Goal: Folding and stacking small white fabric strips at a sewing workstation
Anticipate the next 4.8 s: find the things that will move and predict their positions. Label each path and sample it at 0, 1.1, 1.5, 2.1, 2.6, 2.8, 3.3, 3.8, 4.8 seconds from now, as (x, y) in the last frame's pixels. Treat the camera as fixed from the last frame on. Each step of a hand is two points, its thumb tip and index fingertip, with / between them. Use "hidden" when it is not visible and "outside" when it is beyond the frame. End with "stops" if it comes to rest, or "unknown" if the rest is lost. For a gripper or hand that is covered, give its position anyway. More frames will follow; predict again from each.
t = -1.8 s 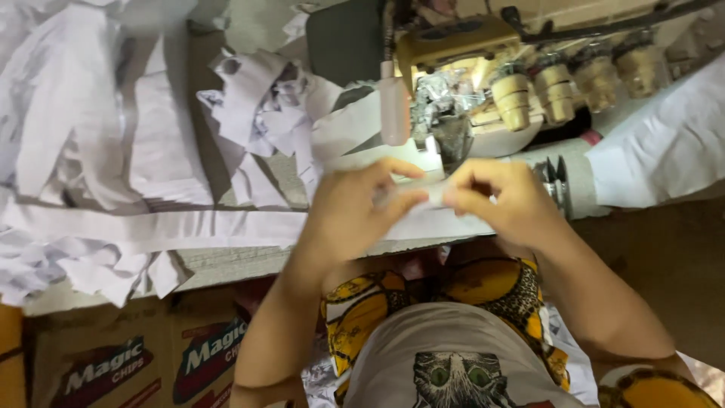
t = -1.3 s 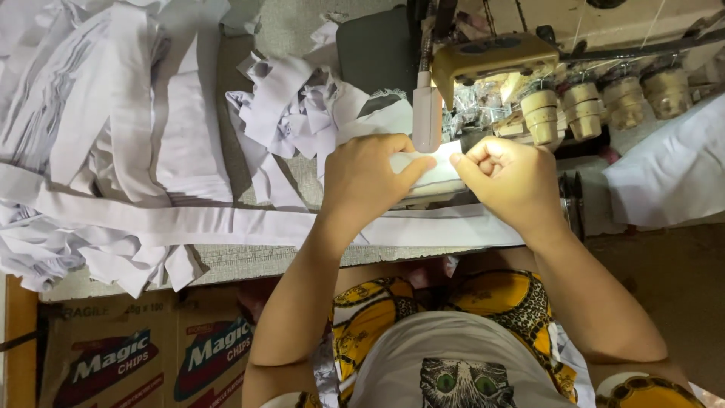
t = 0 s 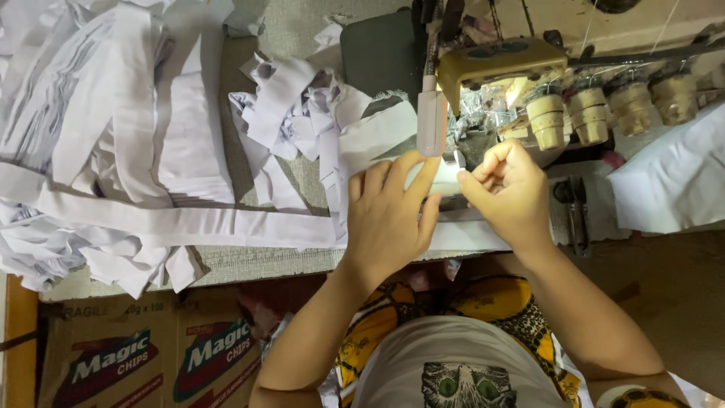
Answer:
small white fabric strip: (428, 178) (399, 121) (385, 130) stops
small white fabric strip: hidden (485, 230) (513, 230) (517, 233) (518, 234) (461, 216) (419, 179) (410, 175) (409, 175)
left hand: (437, 192)/(436, 158) (423, 179)/(407, 131) (489, 230)/(502, 216) (496, 224)/(507, 224) (500, 236)/(499, 238) (441, 211)/(445, 209) (440, 220)/(440, 173) (445, 223)/(449, 190) (445, 238)/(443, 243)
right hand: (469, 173)/(491, 172) (568, 222)/(554, 211) (557, 227)/(561, 231) (569, 230)/(576, 239) (557, 241)/(570, 242) (489, 203)/(499, 195) (505, 188)/(510, 178) (562, 200)/(559, 195) (531, 215)/(539, 213)

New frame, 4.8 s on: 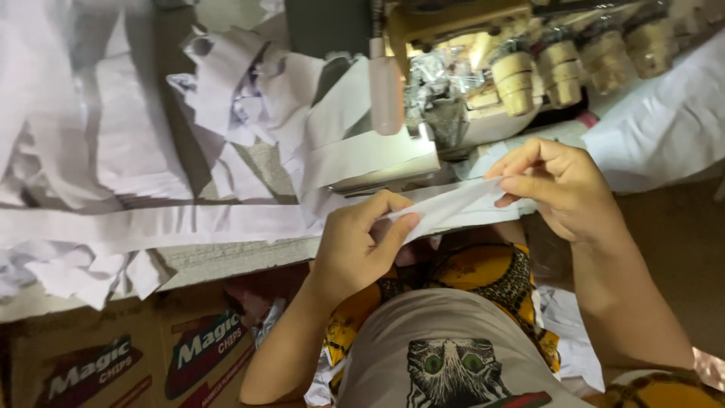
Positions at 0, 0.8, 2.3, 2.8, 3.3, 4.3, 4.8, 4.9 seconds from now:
small white fabric strip: (447, 209) (402, 146) (394, 161) (385, 152) (352, 100) (339, 111) stops
small white fabric strip: hidden hidden hidden hidden (455, 201) (471, 210) (396, 171) (388, 171)
left hand: (416, 219)/(414, 224) (385, 131)/(371, 147) (402, 181)/(396, 142) (389, 184)/(383, 137) (391, 166)/(366, 112) (414, 219)/(413, 221) (413, 213)/(410, 160) (406, 209)/(400, 157)
right hand: (505, 185)/(513, 182) (429, 125)/(431, 117) (434, 157)/(441, 124) (435, 141)/(457, 152) (532, 169)/(526, 163) (544, 203)/(548, 203) (442, 158)/(454, 130) (460, 164)/(467, 143)

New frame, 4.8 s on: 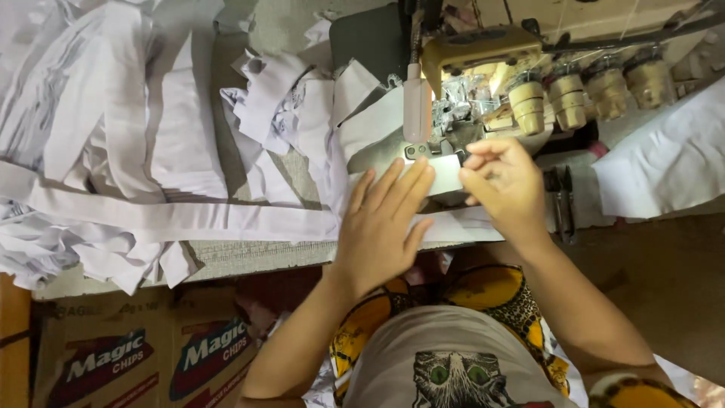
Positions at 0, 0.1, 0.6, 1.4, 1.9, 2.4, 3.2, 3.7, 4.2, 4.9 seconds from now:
small white fabric strip: (419, 178) (413, 175) (408, 166) (419, 167) (419, 167) (419, 167) (419, 167) (419, 167) hidden hidden
small white fabric strip: hidden hidden (470, 220) (486, 220) (464, 227) (447, 221) (420, 159) (417, 157) (417, 160) (404, 171)
left hand: (432, 219)/(432, 170) (425, 215)/(423, 167) (426, 206)/(422, 156) (459, 229)/(458, 229) (433, 239)/(426, 241) (424, 229)/(421, 238) (426, 159)/(399, 159) (424, 157)/(406, 155) (425, 162)/(404, 151) (422, 185)/(430, 159)
right hand: (461, 172)/(473, 148) (476, 179)/(484, 161) (520, 183)/(530, 187) (520, 223)/(522, 222) (510, 216)/(503, 212) (507, 211)/(491, 217) (453, 154)/(452, 163) (460, 143)/(454, 137) (453, 162)/(465, 163) (460, 175)/(460, 151)

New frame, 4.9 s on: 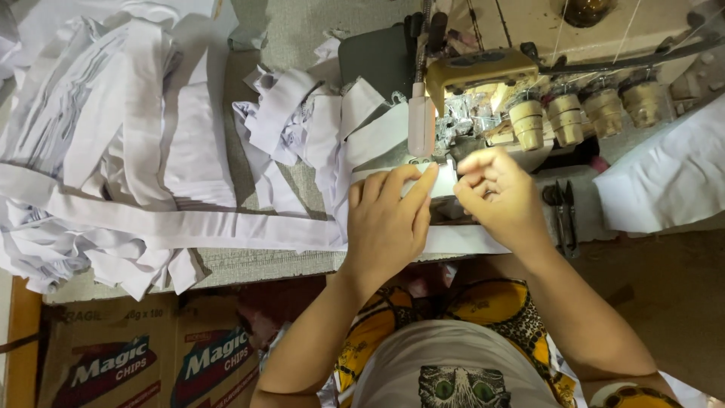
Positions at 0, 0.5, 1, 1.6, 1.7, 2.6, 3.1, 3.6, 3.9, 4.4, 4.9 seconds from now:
small white fabric strip: (408, 182) (408, 176) (400, 162) (384, 117) (384, 118) (376, 131) stops
small white fabric strip: hidden hidden hidden (472, 236) (472, 236) (511, 237) (507, 241) (502, 239) (486, 235) (486, 240) (436, 219)
left hand: (425, 196)/(433, 171) (427, 187)/(426, 157) (420, 185)/(415, 153) (388, 168)/(393, 123) (385, 177)/(388, 130) (511, 250)/(504, 246) (511, 246)/(501, 247) (494, 246)/(490, 246) (457, 239)/(472, 235) (452, 234)/(468, 229) (398, 213)/(405, 217)
right hand: (463, 187)/(462, 164) (454, 173)/(470, 173) (457, 165)/(472, 178) (545, 229)/(535, 223) (535, 239)/(527, 222) (526, 246)/(536, 221) (527, 249)/(526, 220) (530, 234)/(536, 218) (525, 221)/(525, 217) (483, 261)/(487, 265) (477, 205)/(481, 204)

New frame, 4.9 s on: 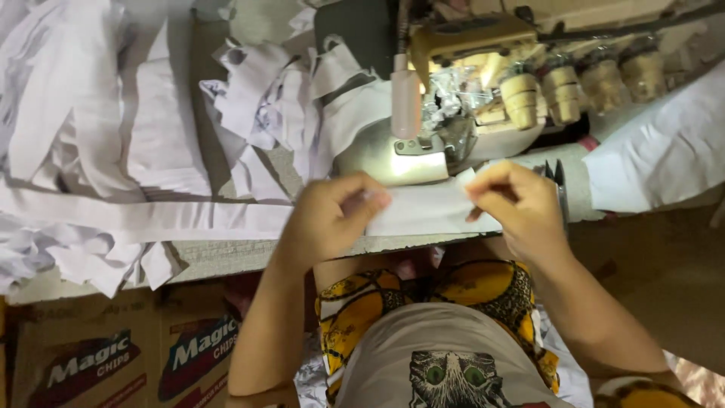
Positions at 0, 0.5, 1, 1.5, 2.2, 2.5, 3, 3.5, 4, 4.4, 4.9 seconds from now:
small white fabric strip: (425, 204) (404, 173) (399, 165) (388, 163) stops
small white fabric strip: hidden hidden (444, 217) (485, 212) (493, 216) (490, 219) (491, 221) (461, 224) (460, 239) (444, 225) (427, 213)
left hand: (385, 200)/(392, 204) (396, 199)/(391, 198) (425, 194)/(414, 145) (476, 228)/(479, 227) (502, 235)/(489, 226) (496, 233)/(486, 231) (495, 236)/(486, 235) (458, 244)/(446, 248) (471, 236)/(483, 224) (414, 224)/(419, 221) (407, 214)/(411, 220)
right hand: (468, 189)/(472, 188) (443, 163)/(455, 164) (473, 183)/(479, 172) (515, 224)/(527, 208) (512, 234)/(513, 205) (509, 232)/(507, 205) (500, 241)/(506, 203) (523, 213)/(514, 213) (475, 241)/(471, 234) (487, 211)/(485, 213) (481, 218)/(474, 226)

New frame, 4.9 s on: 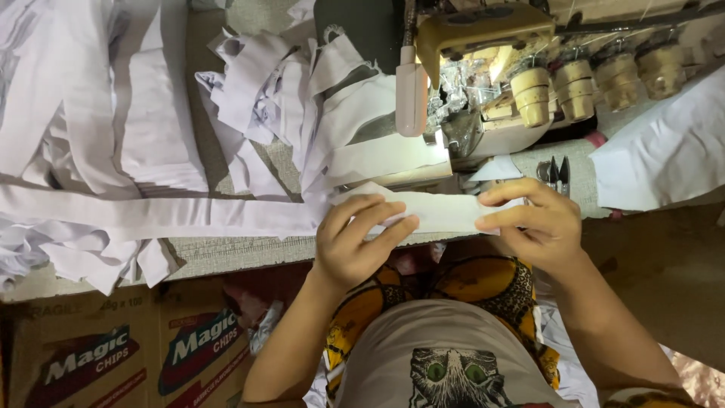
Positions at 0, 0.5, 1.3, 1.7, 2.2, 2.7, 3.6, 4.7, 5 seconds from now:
small white fabric strip: (431, 211) (411, 159) (398, 154) (413, 158) (406, 157) (378, 135) (366, 119) stops
small white fabric strip: hidden hidden hidden hidden hidden hidden (476, 211) (507, 219) (473, 245)
left hand: (409, 212)/(414, 219) (395, 174)/(373, 161) (388, 157)/(376, 153) (400, 182)/(421, 159) (410, 181)/(419, 141) (403, 168)/(402, 130) (373, 349)/(421, 337) (504, 219)/(505, 213) (484, 242)/(478, 237)
right hand: (485, 215)/(478, 223) (457, 153)/(458, 167) (455, 146)/(457, 136) (447, 164)/(459, 154) (447, 157)/(460, 142) (451, 142)/(464, 153) (453, 295)/(424, 282) (507, 235)/(515, 233) (539, 219)/(531, 204)

